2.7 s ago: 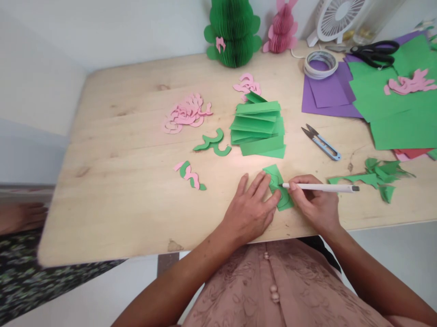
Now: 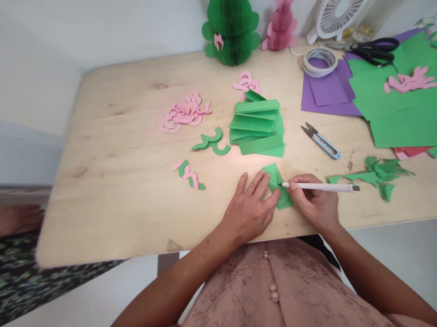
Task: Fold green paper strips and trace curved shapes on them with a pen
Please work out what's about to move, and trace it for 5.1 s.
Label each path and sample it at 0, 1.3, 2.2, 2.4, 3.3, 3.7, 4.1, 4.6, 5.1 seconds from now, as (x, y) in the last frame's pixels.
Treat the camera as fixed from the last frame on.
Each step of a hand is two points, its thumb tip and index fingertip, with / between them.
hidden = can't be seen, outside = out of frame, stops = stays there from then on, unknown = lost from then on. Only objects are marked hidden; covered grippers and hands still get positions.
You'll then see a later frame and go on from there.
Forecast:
white pen: (320, 186) (322, 188) (327, 191) (327, 191) (326, 192) (328, 192) (329, 194) (330, 195) (332, 198)
right hand: (291, 183)/(289, 186) (294, 185)/(291, 188) (297, 187)/(295, 190) (297, 187)/(295, 190) (297, 187)/(294, 190) (299, 188)/(295, 191) (298, 189)/(297, 192) stops

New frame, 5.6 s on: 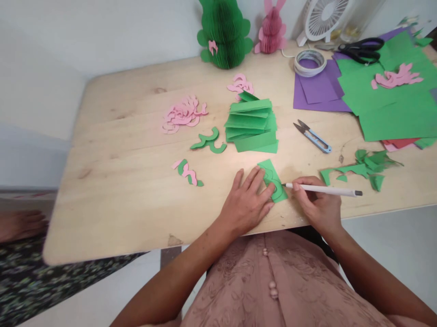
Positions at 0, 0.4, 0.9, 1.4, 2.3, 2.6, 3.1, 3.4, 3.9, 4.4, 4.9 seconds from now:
white pen: (323, 189) (324, 191) (324, 192) (325, 193) (305, 215) (305, 216) (304, 216) (305, 214) (324, 206) (316, 206) (316, 207)
right hand: (294, 184)/(293, 188) (295, 186)/(293, 189) (295, 187)/(294, 190) (295, 188)/(294, 191) (289, 201)/(278, 192) (288, 200)/(279, 192) (288, 201)/(280, 193) (288, 201)/(280, 192) (295, 201)/(293, 200) (290, 201)/(288, 204) (289, 201)/(288, 204)

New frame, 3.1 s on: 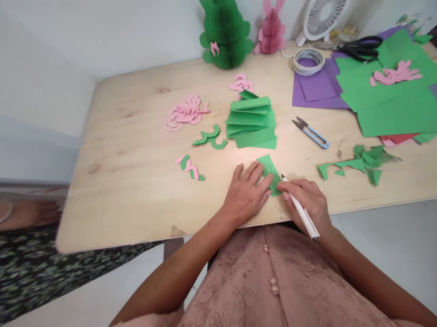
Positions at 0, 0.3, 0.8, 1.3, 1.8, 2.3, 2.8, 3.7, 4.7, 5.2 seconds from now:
white pen: (301, 208) (302, 206) (320, 198) (313, 198) (312, 198) (310, 199) (310, 199) (311, 201) (311, 201) (317, 201)
right hand: (286, 195)/(278, 187) (286, 194)/(277, 185) (292, 194)/(290, 193) (287, 194)/(286, 197) stops

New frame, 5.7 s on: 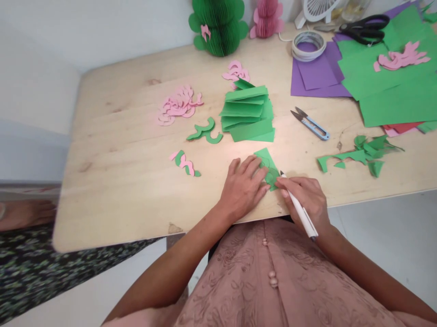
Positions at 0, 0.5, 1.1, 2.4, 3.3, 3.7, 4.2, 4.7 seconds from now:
white pen: (299, 206) (297, 208) (317, 204) (310, 203) stops
right hand: (284, 191)/(274, 181) (282, 192)/(274, 183) (287, 194)/(283, 189) (282, 193)/(281, 195) (282, 193)/(280, 194) (283, 193)/(281, 195) stops

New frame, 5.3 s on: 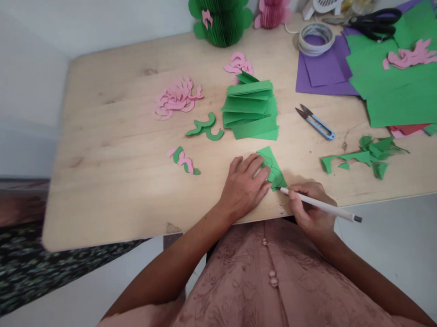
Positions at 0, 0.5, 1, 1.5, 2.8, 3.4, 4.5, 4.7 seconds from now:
white pen: (320, 204) (323, 202) (309, 209) (303, 209) (324, 199) stops
right hand: (290, 193)/(289, 196) (294, 191)/(292, 193) (290, 193)/(284, 179) (287, 192)/(279, 183) (294, 189)/(292, 192) (294, 189)/(293, 192) stops

